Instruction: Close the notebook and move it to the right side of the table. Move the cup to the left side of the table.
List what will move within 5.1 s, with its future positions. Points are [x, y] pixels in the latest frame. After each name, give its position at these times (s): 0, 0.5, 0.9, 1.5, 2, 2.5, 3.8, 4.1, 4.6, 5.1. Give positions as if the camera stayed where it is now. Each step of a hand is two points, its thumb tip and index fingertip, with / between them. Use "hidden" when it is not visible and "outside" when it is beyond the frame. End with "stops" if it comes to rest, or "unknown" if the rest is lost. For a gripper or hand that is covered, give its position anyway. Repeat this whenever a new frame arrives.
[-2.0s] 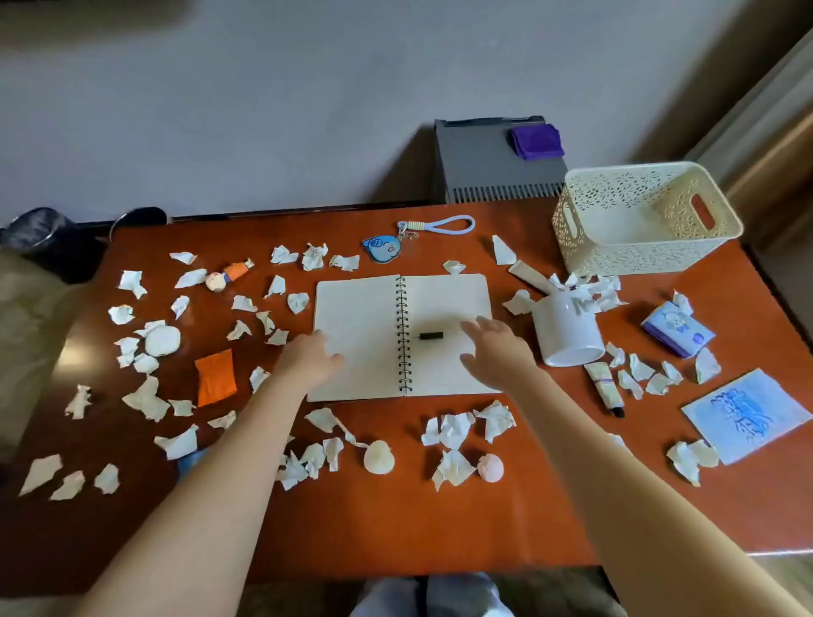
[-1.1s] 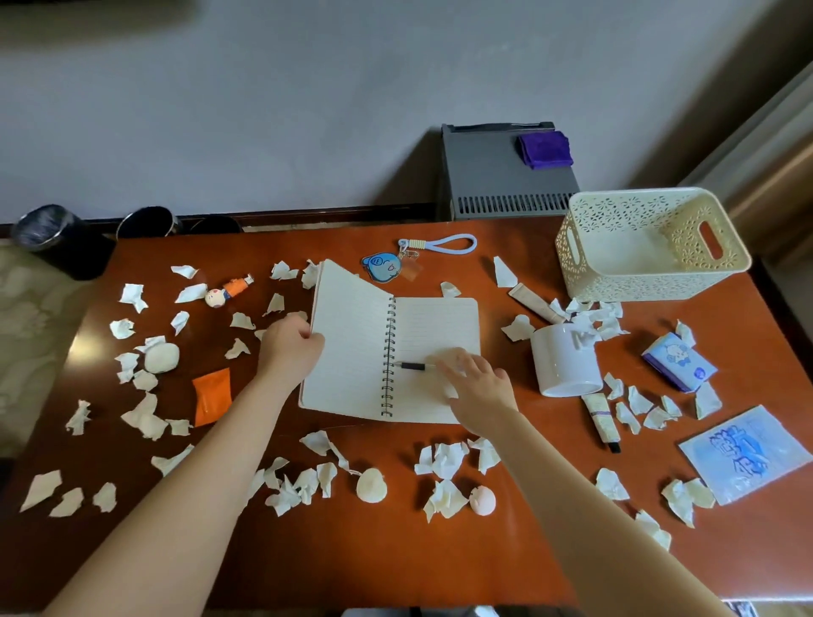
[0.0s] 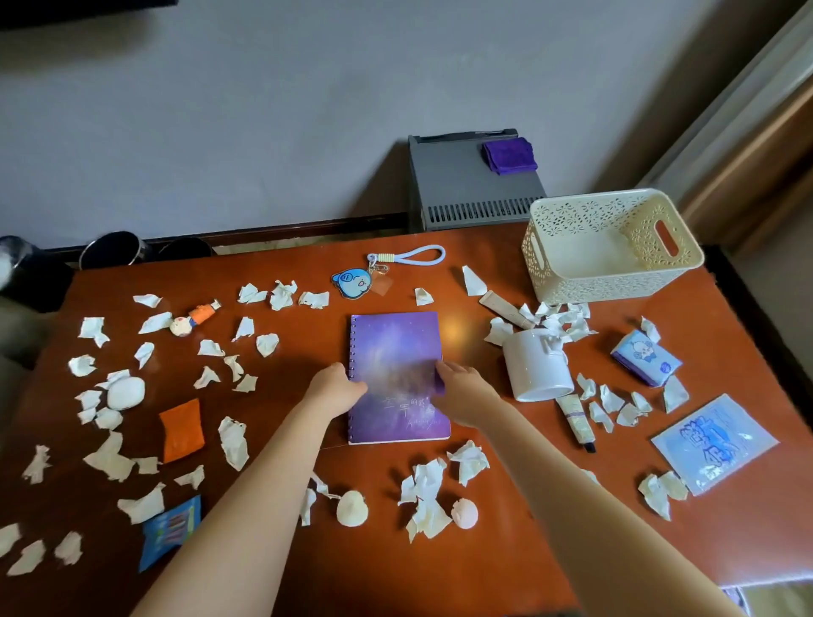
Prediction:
purple spiral notebook: [396, 378] [388, 375] [374, 361] [531, 350] [759, 379] outside [744, 467] [765, 468] stops
clear pouch with blue print: [713, 443] [713, 443] [713, 443] [713, 443] [713, 443] [726, 431] [615, 407] [619, 399] [615, 429] [615, 429]
left hand: [363, 381]/[346, 374] [371, 364]/[371, 358] [349, 357]/[352, 347] [497, 351]/[488, 345] [705, 381]/[666, 381] [743, 471]/[757, 441] [693, 441]/[684, 413] [695, 432]/[688, 401] [542, 332]/[527, 309] [522, 344]/[507, 357]
right hand: [433, 394]/[434, 358] [401, 393]/[428, 359] [399, 376]/[428, 337] [562, 362]/[597, 349] outside outside [791, 464]/[805, 450] [796, 453]/outside [616, 375]/[611, 369] [553, 362]/[557, 355]

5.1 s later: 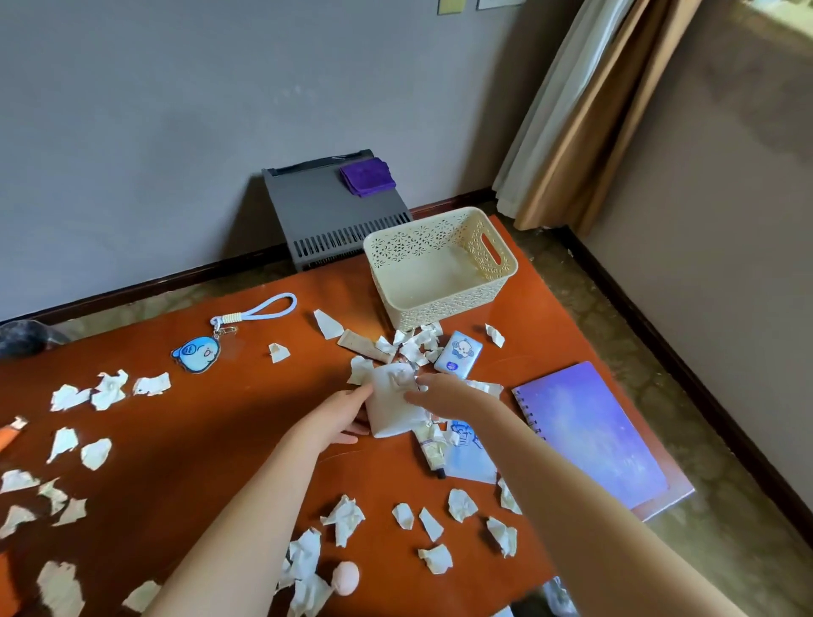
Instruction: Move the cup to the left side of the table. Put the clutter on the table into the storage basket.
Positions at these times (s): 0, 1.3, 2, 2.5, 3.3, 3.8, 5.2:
white mug: [395, 399] [260, 524] outside outside outside outside outside
orange packet: [5, 585] [5, 585] [5, 585] [5, 585] [5, 585] outside outside
left hand: [373, 384]/[369, 395] [270, 563]/[231, 496] outside outside outside outside outside
right hand: [405, 394]/[414, 382] [287, 563]/[277, 484] outside outside outside outside outside

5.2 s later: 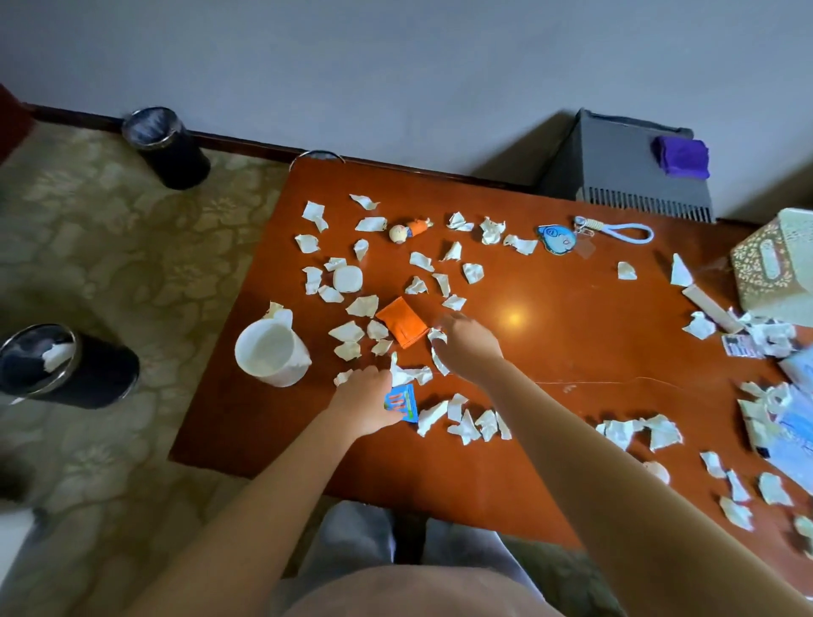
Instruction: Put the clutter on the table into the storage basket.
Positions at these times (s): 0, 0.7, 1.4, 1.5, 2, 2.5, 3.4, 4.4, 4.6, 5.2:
orange packet: [403, 322] [396, 315] [548, 359] [605, 375] outside outside [772, 261] [765, 269] stops
blue snack packet: [401, 403] [386, 402] [463, 359] [506, 356] [757, 385] outside [762, 219] outside [793, 277] [789, 276]
left hand: [405, 409]/[389, 385] [395, 410]/[375, 386] [474, 371]/[457, 349] [519, 369]/[501, 347] [782, 401]/[752, 374] outside [787, 212]/[761, 211] [812, 226]/[787, 202] [784, 248]/[771, 220] [790, 247]/[755, 230]
right hand: [434, 333]/[431, 316] [393, 328]/[408, 305] [531, 370]/[545, 369] [586, 381]/[595, 379] outside outside [794, 264]/[779, 261] outside [801, 277]/[800, 285] outside

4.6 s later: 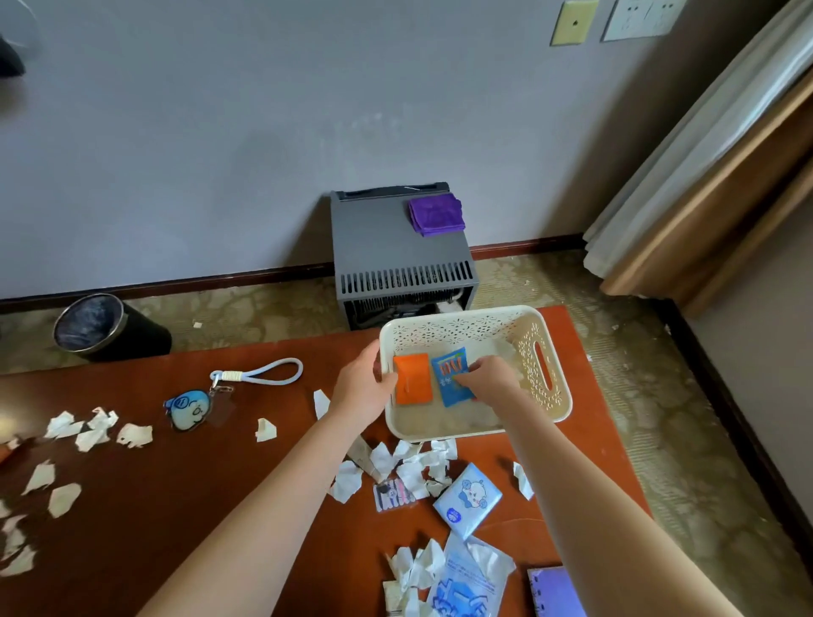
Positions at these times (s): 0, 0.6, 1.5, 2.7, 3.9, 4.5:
blue cartoon tissue pack: [467, 500] [467, 500] [464, 497] [432, 421] stops
long beige sachet: [365, 458] [365, 458] [367, 459] [377, 374] [480, 367] [479, 375]
left hand: [394, 370]/[384, 335] [386, 373]/[366, 353] [367, 459]/[376, 433] [384, 365]/[382, 357] [393, 366]/[381, 336] [388, 466]/[385, 443]
right hand: [457, 377]/[465, 382] [461, 366]/[469, 353] [445, 512]/[484, 477] [445, 414]/[461, 406] [491, 370]/[497, 388] [489, 440]/[486, 425]

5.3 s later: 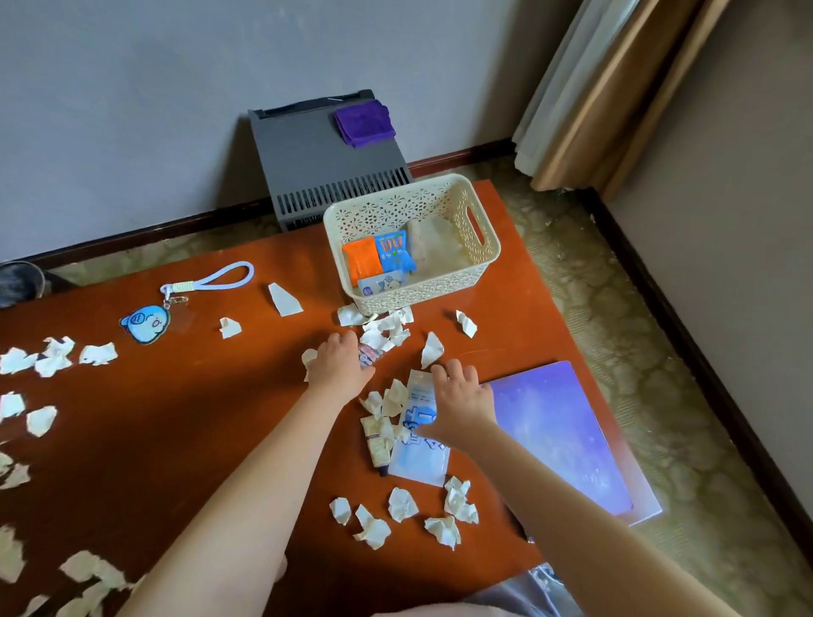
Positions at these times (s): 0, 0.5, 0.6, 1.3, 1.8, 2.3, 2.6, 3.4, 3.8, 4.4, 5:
clear pouch with blue print: [422, 429] [426, 413] [426, 401] [441, 206] [388, 237] [387, 255] stops
small purple patterned packet: [367, 355] [364, 351] [361, 346] [363, 239] [324, 220] [343, 232] [372, 219] [442, 221] [437, 230] stops
cream tube with black cap: [376, 443] [376, 443] [376, 443] [376, 443] [376, 443] [376, 443] [376, 443] [376, 443] [376, 443] [377, 441] [295, 397]
left hand: [373, 363]/[353, 336] [363, 357]/[359, 357] [357, 351]/[357, 355] [364, 240]/[362, 252] [322, 218]/[322, 216] [335, 222]/[338, 220] [360, 208]/[361, 207] [340, 232]/[321, 206] [332, 241]/[309, 218] [278, 363]/[277, 351] [198, 347]/[193, 330]
right hand: [415, 424]/[433, 367] [433, 391]/[443, 371] [437, 376]/[444, 363] [457, 164]/[457, 179] [423, 221]/[421, 212] [419, 252]/[438, 229] [404, 219]/[407, 214] [455, 234]/[453, 237] [436, 227]/[436, 212] [357, 422]/[380, 421] [276, 408]/[292, 391]

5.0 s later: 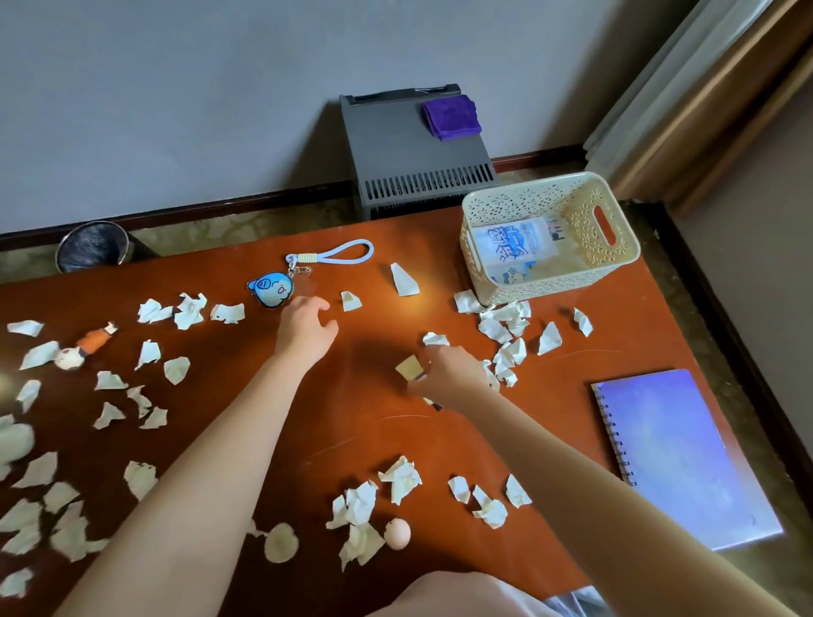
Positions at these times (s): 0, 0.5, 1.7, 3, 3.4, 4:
cream tube with black cap: [415, 375] [378, 284] [553, 217] [551, 277] [551, 277] hidden
blue cartoon keychain with loop strap: [302, 267] [305, 258] [485, 175] [605, 215] [578, 236] hidden
left hand: [331, 316]/[324, 300] [304, 264]/[286, 255] [464, 175]/[463, 164] [570, 175]/[556, 176] [486, 249]/[472, 213] [482, 243]/[459, 206]
right hand: [411, 382]/[422, 368] [364, 280]/[380, 284] [547, 219]/[555, 225] [576, 222]/[584, 237] [589, 230]/[579, 227] [554, 230]/[544, 215]

